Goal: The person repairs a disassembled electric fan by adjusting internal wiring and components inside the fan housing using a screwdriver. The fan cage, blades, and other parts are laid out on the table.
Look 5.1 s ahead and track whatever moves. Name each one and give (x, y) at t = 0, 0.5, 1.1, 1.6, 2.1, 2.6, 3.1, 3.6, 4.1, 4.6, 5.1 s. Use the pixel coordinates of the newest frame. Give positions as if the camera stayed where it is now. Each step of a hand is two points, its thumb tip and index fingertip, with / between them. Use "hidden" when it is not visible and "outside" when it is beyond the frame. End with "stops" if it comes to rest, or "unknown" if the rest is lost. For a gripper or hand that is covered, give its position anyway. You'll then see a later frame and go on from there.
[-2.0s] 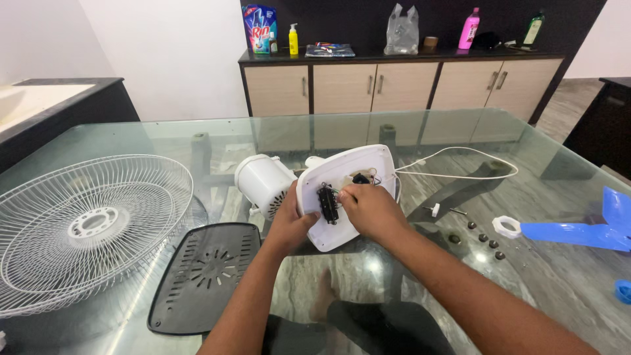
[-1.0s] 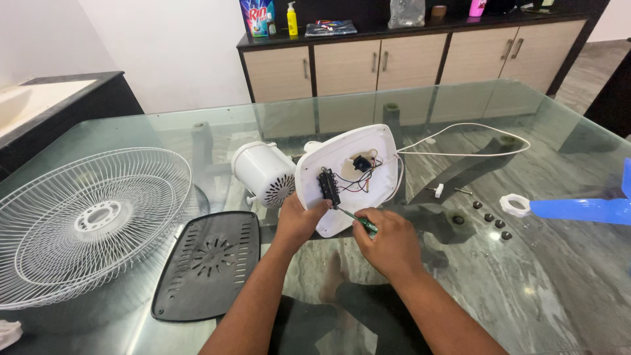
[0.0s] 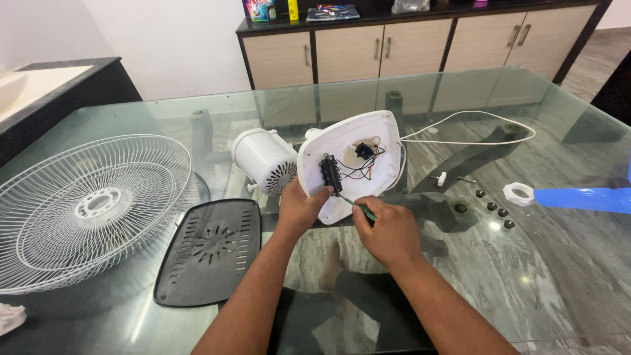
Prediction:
right hand: (355, 208)/(358, 204) (353, 209)/(356, 205) (350, 210)/(357, 211) (353, 209)/(363, 208) (355, 212)/(364, 210) (358, 207)/(366, 206) (357, 211)/(363, 205) (363, 203)/(364, 207) (360, 213)/(364, 203) (355, 212)/(359, 204) (355, 212)/(365, 192)

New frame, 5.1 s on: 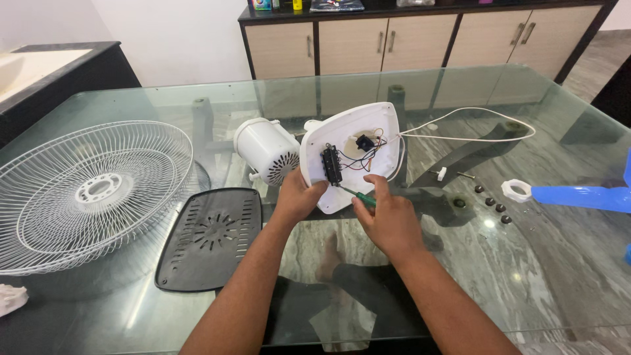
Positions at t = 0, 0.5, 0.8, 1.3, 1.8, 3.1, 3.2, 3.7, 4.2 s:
green-handled screwdriver: (361, 196) (362, 197) (363, 198) (363, 201) (361, 202) (363, 201) (364, 201) (370, 198) (337, 224)
right hand: (356, 202)/(367, 183) (355, 199)/(365, 197) (357, 197)/(367, 199) (358, 204)/(366, 197) (353, 205)/(365, 204) (357, 202)/(364, 196) (356, 200)/(363, 197) (364, 201)/(369, 197) (334, 228)/(346, 231)

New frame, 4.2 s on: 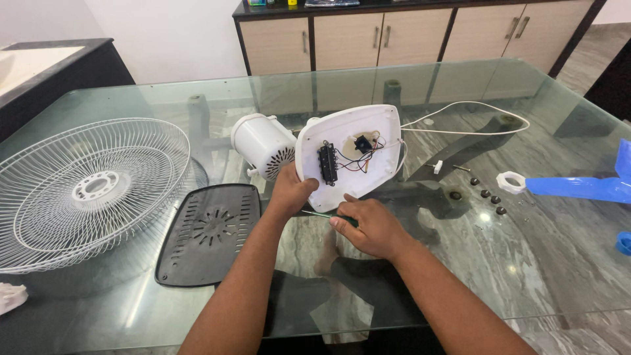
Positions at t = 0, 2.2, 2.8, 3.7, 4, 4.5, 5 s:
green-handled screwdriver: (335, 217) hidden (361, 190) (356, 188) (355, 190) (352, 194) (350, 196)

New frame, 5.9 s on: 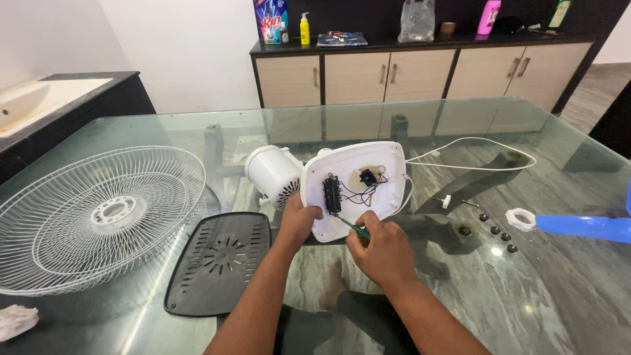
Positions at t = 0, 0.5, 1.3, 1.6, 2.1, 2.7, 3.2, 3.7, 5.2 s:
left hand: (319, 214)/(322, 205) (319, 214)/(321, 204) (314, 215)/(318, 200) (312, 215)/(318, 198) (313, 212)/(317, 192) (312, 214)/(317, 193) (314, 214)/(317, 185) (318, 196)/(316, 187) (323, 194)/(314, 183)

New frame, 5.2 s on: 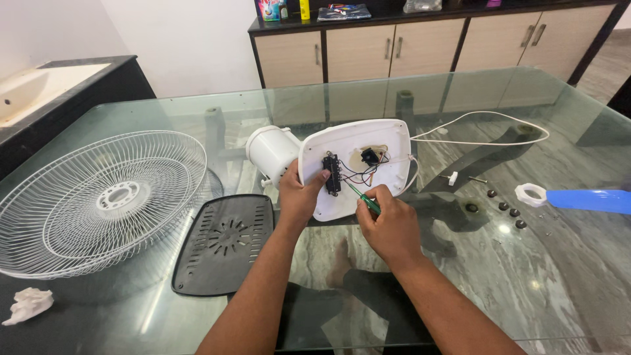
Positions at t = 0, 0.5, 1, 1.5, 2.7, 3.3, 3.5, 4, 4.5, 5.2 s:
white fan body with open base and motor: (348, 168) (353, 168) (352, 167) (354, 168) (351, 168) (358, 167) stops
left hand: (327, 172)/(318, 161) (330, 173)/(320, 163) (330, 174)/(321, 164) (332, 173)/(322, 164) (321, 167)/(314, 163) (328, 164)/(333, 167) (330, 168)/(337, 166) (328, 168)/(341, 169) (327, 163)/(340, 168) (317, 160)/(335, 165)
right hand: (359, 201)/(369, 199) (359, 198)/(365, 189) (357, 200)/(355, 181) (356, 200)/(354, 182) (362, 196)/(362, 180) (359, 198)/(360, 181) (360, 197)/(361, 182) (361, 195)/(361, 180) (366, 190)/(368, 178) (363, 194)/(363, 181)

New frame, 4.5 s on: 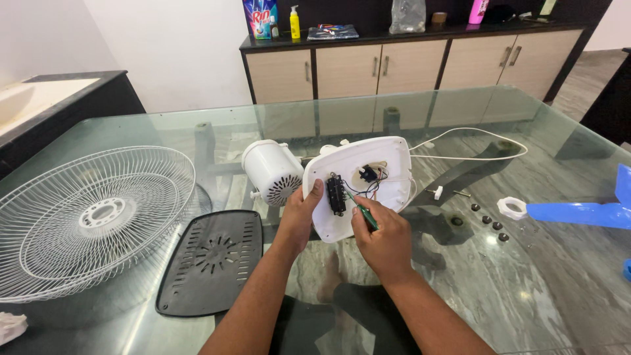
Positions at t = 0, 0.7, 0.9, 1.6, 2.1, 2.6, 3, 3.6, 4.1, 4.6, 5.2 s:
green-handled screwdriver: (364, 211) (361, 212) (361, 211) (361, 214) (361, 218) (363, 219) (360, 223) (358, 223) (349, 218) (349, 212) (366, 201)
left hand: (317, 180)/(330, 185) (307, 177)/(325, 182) (307, 177)/(325, 180) (310, 177)/(326, 182) (309, 178)/(326, 182) (321, 185)/(329, 184) (327, 192)/(332, 192) (325, 190)/(333, 191) (315, 184)/(327, 188) (323, 182)/(334, 190) (320, 185)/(328, 188)
right hand: (355, 208)/(356, 196) (352, 211)/(352, 198) (353, 210)/(353, 198) (352, 214)/(355, 204) (352, 216)/(354, 207) (355, 220)/(357, 213) (353, 223)/(356, 218) (351, 222)/(356, 217) (348, 224)/(351, 219) (352, 215)/(354, 214) (354, 197)/(359, 189)

